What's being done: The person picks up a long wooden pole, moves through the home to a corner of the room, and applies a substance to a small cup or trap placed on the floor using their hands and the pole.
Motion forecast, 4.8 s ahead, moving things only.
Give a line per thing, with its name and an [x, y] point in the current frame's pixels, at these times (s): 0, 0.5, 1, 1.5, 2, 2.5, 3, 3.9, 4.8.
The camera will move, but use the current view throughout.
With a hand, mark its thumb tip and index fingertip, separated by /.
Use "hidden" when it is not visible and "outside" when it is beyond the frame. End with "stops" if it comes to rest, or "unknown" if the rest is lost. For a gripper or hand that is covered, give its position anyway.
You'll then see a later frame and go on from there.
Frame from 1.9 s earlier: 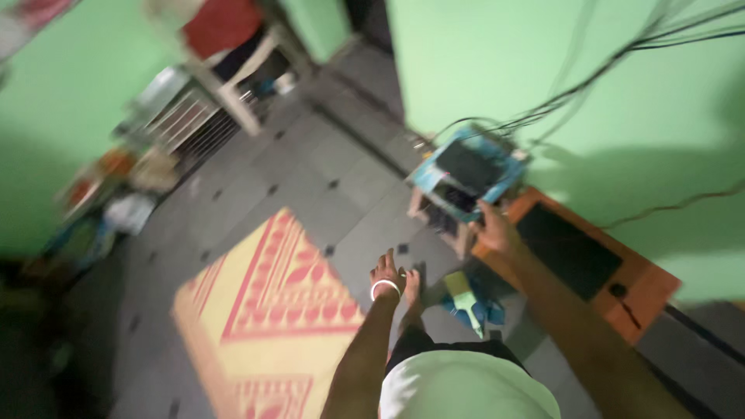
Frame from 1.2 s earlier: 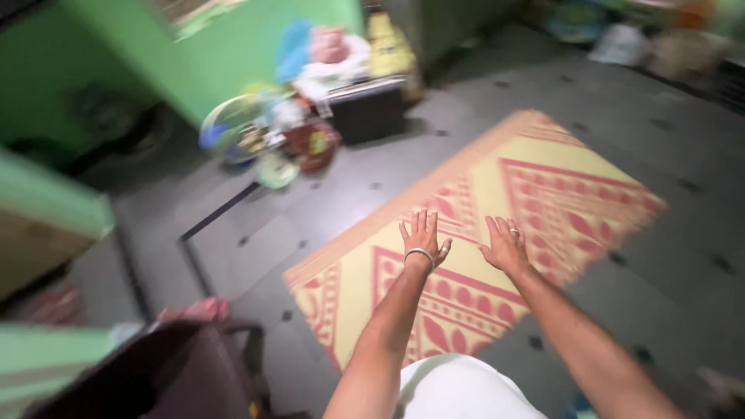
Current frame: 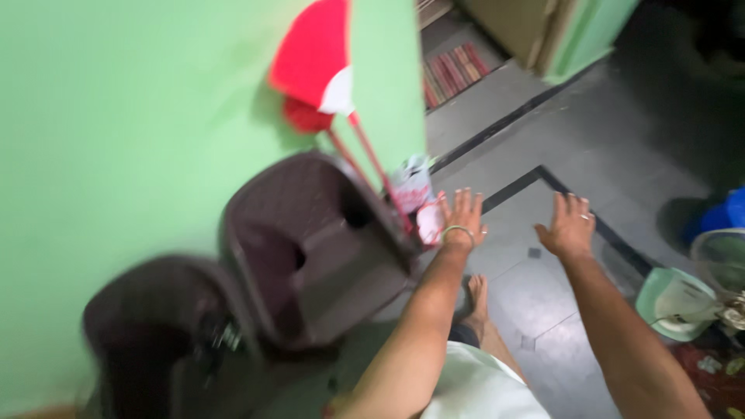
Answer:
left hand: [484, 228]/[476, 192] [495, 135]/[487, 105] [480, 70]/[461, 53] outside outside outside outside [135, 15]/[121, 21] [50, 32]/[32, 34]
right hand: [537, 227]/[561, 192] [540, 137]/[557, 103] [514, 44]/[514, 14] outside outside outside outside [139, 1]/outside [70, 8]/[56, 2]

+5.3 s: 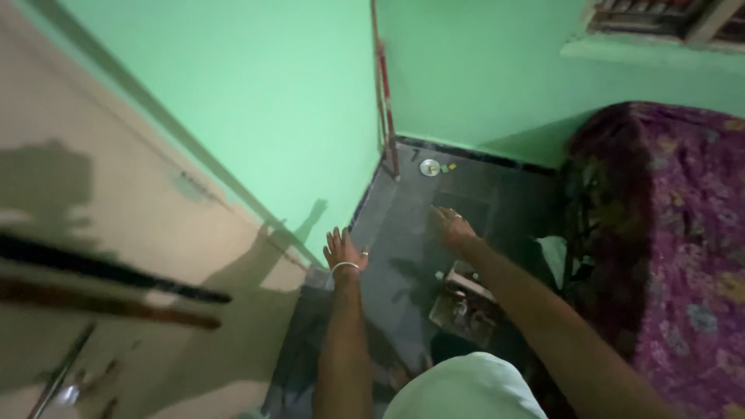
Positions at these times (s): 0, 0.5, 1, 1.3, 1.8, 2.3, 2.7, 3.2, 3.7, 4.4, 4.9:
long bamboo pole: [377, 58] [377, 58] [377, 58] [377, 58] [418, 80] [440, 95] [428, 118] [476, 86] [558, 129] outside outside
left hand: [367, 259]/[345, 234] [367, 155]/[351, 132] [395, 130]/[389, 109] [410, 84]/[405, 68] [412, 64]/[409, 54] [430, 73]/[428, 69] [420, 95]/[425, 89] [458, 64]/[466, 59] [558, 38]/[582, 20] outside outside
right hand: [438, 238]/[436, 209] [418, 154]/[424, 126] [434, 136]/[442, 111] [439, 134]/[448, 112] [447, 154]/[456, 134] [448, 83]/[457, 71] [483, 147]/[484, 147] [491, 166]/[508, 165] [489, 230]/[492, 232] outside outside

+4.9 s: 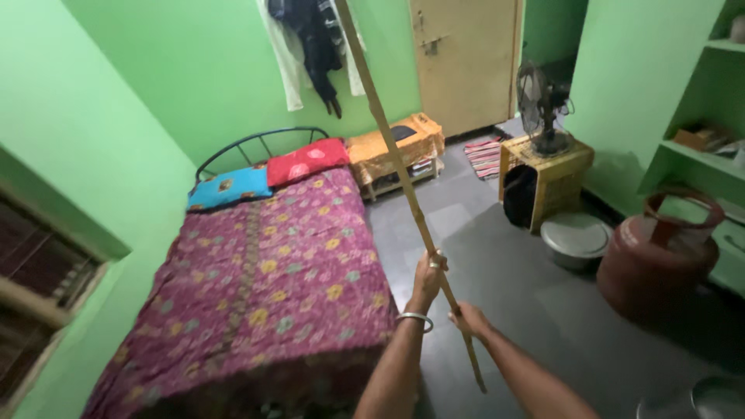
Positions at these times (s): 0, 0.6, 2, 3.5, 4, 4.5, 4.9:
long bamboo pole: [414, 207] [460, 117] [463, 32] outside outside outside outside
left hand: [439, 251]/[444, 256] [455, 173]/[458, 167] [464, 58]/[463, 57] outside outside outside outside
right hand: [443, 313]/[450, 314] [453, 189]/[454, 192] [463, 71]/[463, 77] [555, 5]/[557, 7] outside outside outside

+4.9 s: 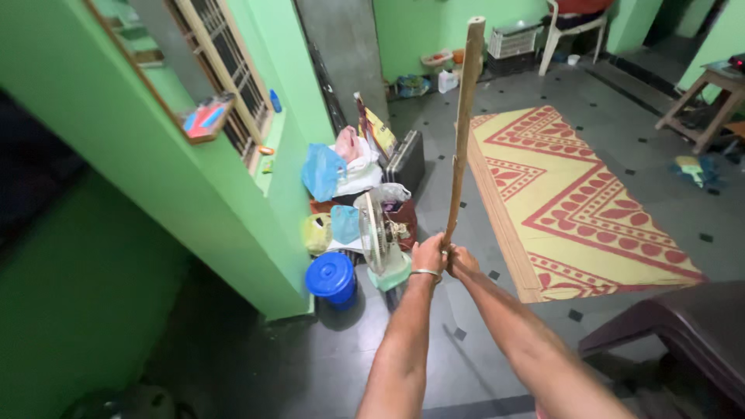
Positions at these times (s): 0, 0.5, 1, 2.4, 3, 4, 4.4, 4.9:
long bamboo pole: [455, 192] [466, 148] [452, 75] [340, 11] [321, 41] [311, 55] [298, 46] [310, 51]
left hand: [451, 249]/[446, 244] [459, 190]/[458, 185] [459, 88]/[456, 86] outside [344, 12]/[339, 12] [345, 51]/[335, 53] [346, 51]/[335, 53] [359, 38]/[346, 42]
right hand: [441, 250]/[446, 256] [454, 184]/[459, 188] [457, 108]/[455, 110] outside [343, 21]/[343, 23] [329, 38]/[330, 42] [322, 33]/[320, 20] [354, 32]/[348, 27]

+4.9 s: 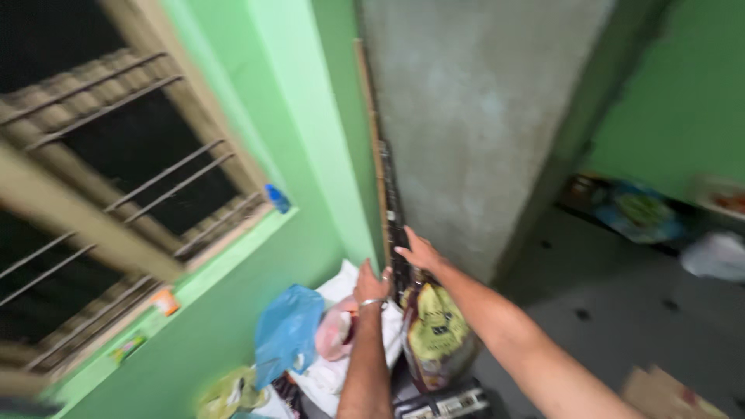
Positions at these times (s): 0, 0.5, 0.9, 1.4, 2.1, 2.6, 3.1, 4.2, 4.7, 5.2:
left hand: [389, 268]/[365, 257] [405, 321]/[377, 304] [391, 367]/[360, 344] outside outside outside unknown
right hand: [395, 247]/[406, 221] [407, 318]/[422, 279] [397, 363]/[405, 315] outside/[291, 389] outside outside unknown

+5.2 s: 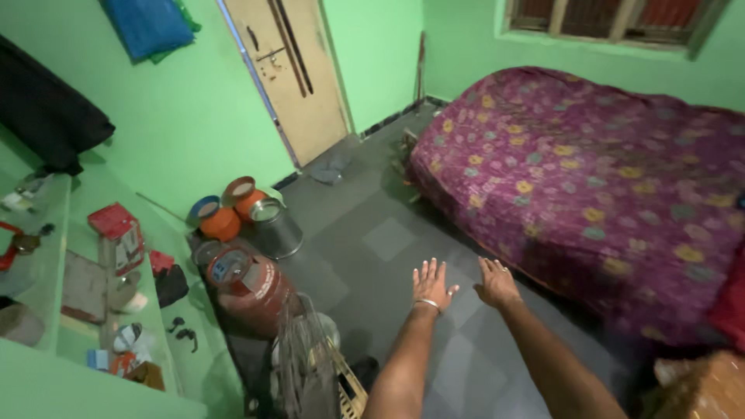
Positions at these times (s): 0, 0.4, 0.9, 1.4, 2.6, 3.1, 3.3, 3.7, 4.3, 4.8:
left hand: [455, 291]/[440, 266] [387, 223]/[373, 207] [373, 164]/[361, 152] [370, 126]/[361, 117] [356, 77]/[351, 69] [354, 80]/[355, 72] [365, 77]/[367, 69] [373, 75]/[373, 70] [378, 75]/[376, 72] [380, 73]/[375, 75]
right hand: [473, 290]/[480, 258] [407, 222]/[408, 198] [392, 162]/[395, 145] [380, 125]/[384, 111] [372, 77]/[376, 69] [374, 71]/[378, 66] [378, 70]/[383, 66] [387, 72]/[394, 63] [388, 76]/[395, 71] [381, 84]/[387, 82]

